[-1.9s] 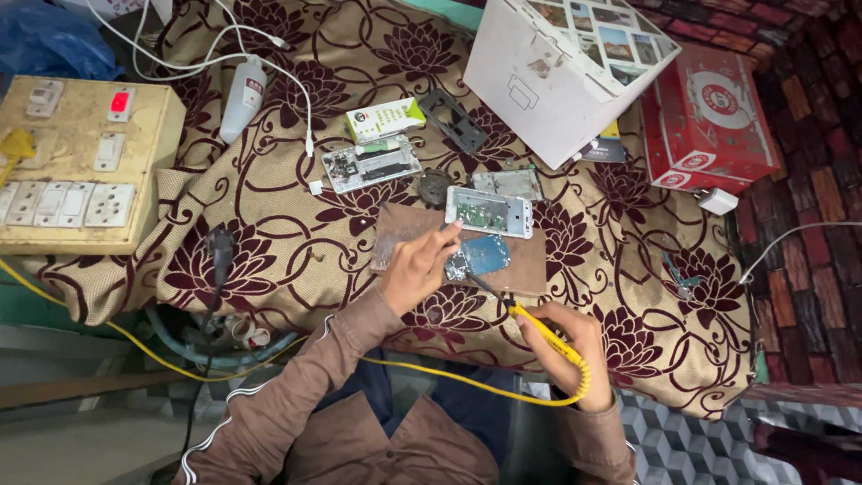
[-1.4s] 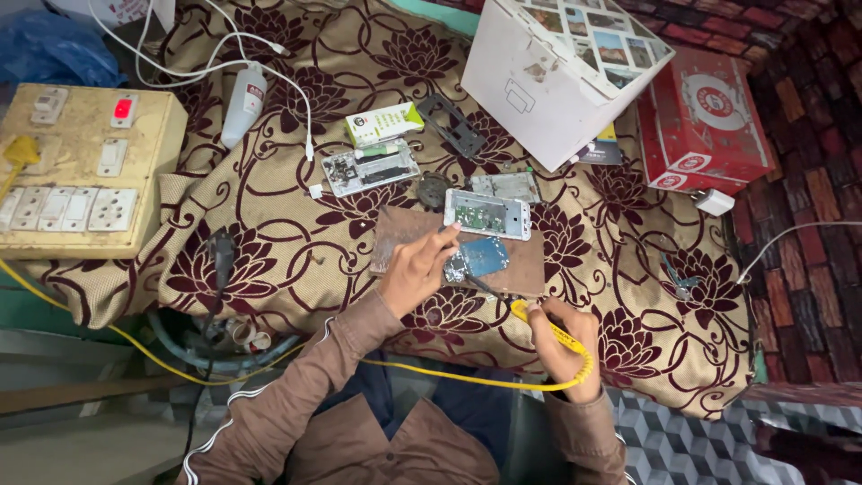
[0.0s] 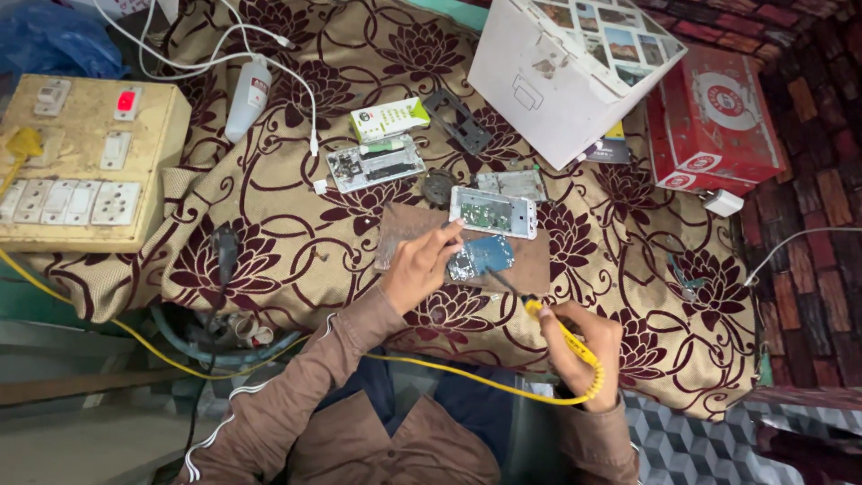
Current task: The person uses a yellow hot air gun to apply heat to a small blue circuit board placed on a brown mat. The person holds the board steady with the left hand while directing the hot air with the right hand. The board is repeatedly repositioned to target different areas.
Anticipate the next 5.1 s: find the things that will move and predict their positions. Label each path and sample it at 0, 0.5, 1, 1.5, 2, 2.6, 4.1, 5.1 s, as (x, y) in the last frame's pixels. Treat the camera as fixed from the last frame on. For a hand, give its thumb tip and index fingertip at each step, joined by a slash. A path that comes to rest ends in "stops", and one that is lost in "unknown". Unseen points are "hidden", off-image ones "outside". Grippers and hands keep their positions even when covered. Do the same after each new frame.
yellow soldering iron: (544, 317) (527, 323) (524, 319) (528, 323) (523, 319) (516, 323) (520, 311) (516, 311)
right hand: (545, 312)/(545, 317) (523, 321)/(527, 324) (518, 316)/(523, 324) (521, 321)/(526, 326) (517, 316)/(522, 321) (509, 322)/(512, 322) (514, 308)/(516, 314) (510, 308)/(514, 316)

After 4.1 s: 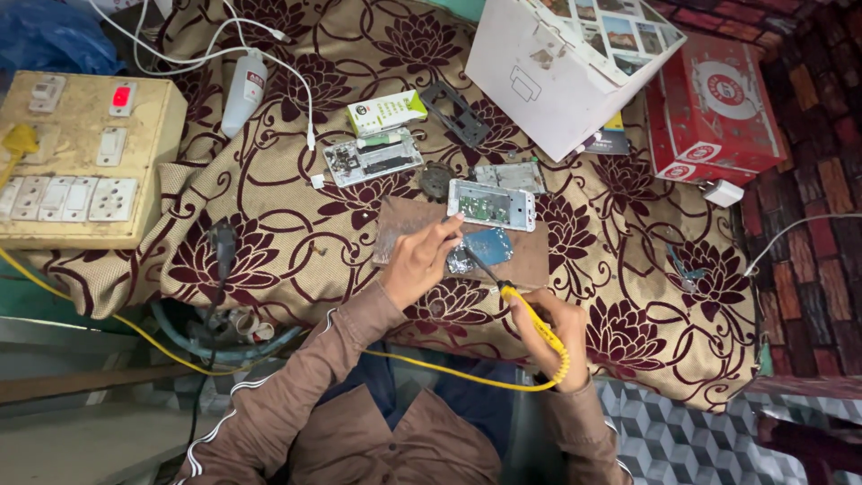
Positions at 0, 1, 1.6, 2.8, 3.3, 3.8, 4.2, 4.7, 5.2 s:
right hand: (514, 300)/(516, 307) (509, 301)/(514, 309) (525, 302)/(528, 313) (522, 302)/(525, 313) (529, 312)/(530, 317) (513, 322)/(517, 310) (527, 305)/(532, 325) (510, 317)/(516, 316) (518, 312)/(523, 326)

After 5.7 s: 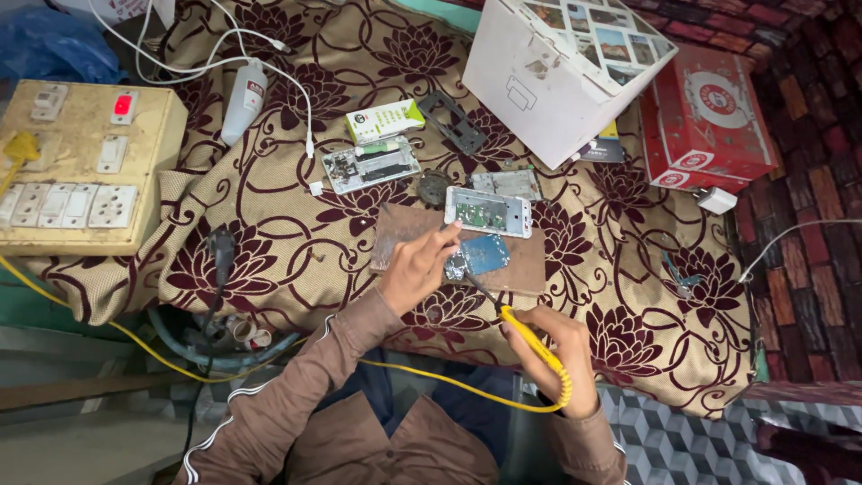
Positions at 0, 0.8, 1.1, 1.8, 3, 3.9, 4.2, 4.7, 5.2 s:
right hand: (508, 329)/(512, 317) (516, 314)/(519, 322) (519, 317)/(521, 322) (521, 312)/(522, 315) (531, 306)/(537, 327) (519, 316)/(525, 331) (533, 304)/(541, 329) (515, 320)/(519, 322) (531, 307)/(535, 323)

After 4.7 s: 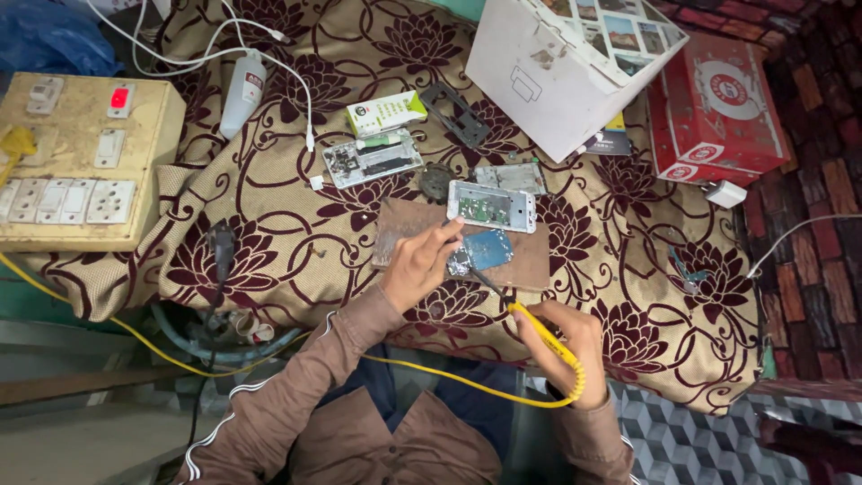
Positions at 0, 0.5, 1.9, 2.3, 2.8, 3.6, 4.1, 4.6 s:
right hand: (519, 316)/(523, 318) (534, 303)/(539, 319) (520, 315)/(522, 319) (522, 311)/(526, 326) (516, 315)/(520, 321) (523, 315)/(527, 306) (529, 323)/(533, 305) (530, 317)/(531, 306)

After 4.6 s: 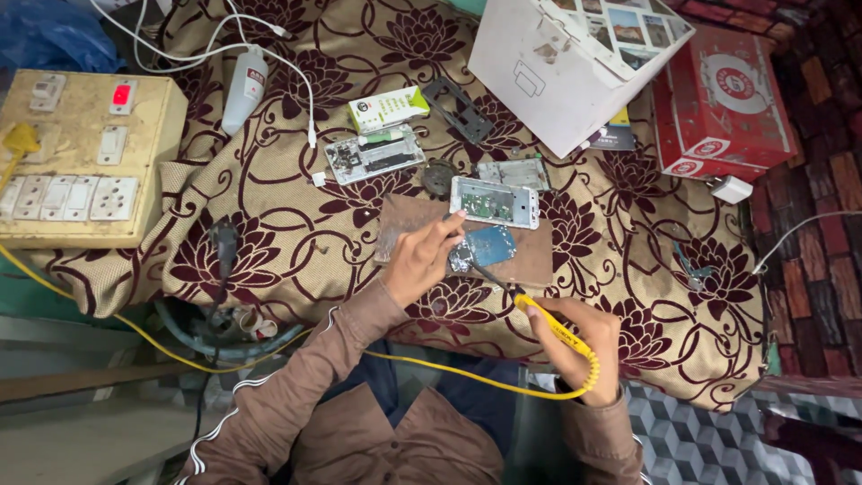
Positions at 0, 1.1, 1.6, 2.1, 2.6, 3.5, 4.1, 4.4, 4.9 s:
yellow soldering iron: (533, 310) (526, 312) (516, 315) (510, 316) (507, 314) (517, 310) stops
right hand: (533, 311)/(534, 301) (527, 304)/(529, 312) (511, 310)/(513, 311) (506, 311)/(510, 311) (503, 311)/(507, 311) (518, 306)/(520, 309) (521, 304)/(522, 303) stops

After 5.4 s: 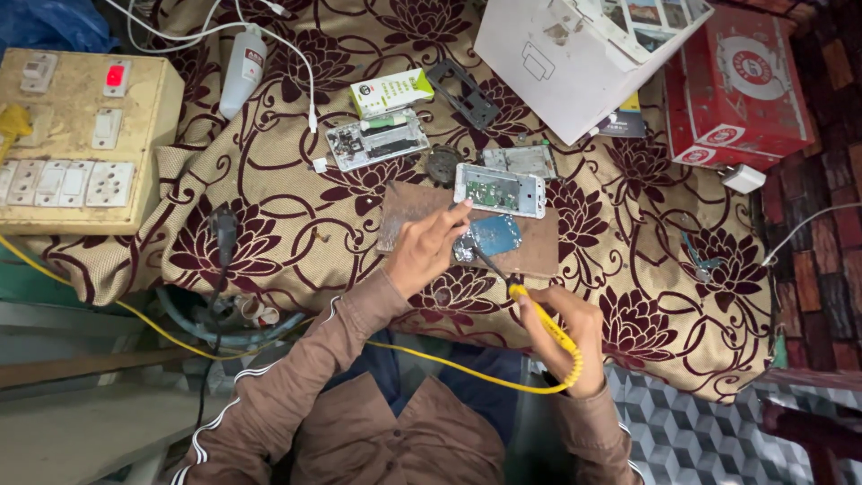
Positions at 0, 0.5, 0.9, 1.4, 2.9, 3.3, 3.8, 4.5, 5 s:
yellow soldering iron: (528, 300) (530, 299) (535, 296) (526, 301) (544, 293) (535, 297) (542, 296) (554, 294) (546, 292)
right hand: (524, 303)/(529, 297) (532, 293)/(530, 307) (538, 291)/(534, 303) (524, 296)/(526, 306) (549, 285)/(542, 302) (533, 297)/(533, 302) (544, 288)/(537, 304) (556, 293)/(553, 294) (548, 292)/(542, 294)

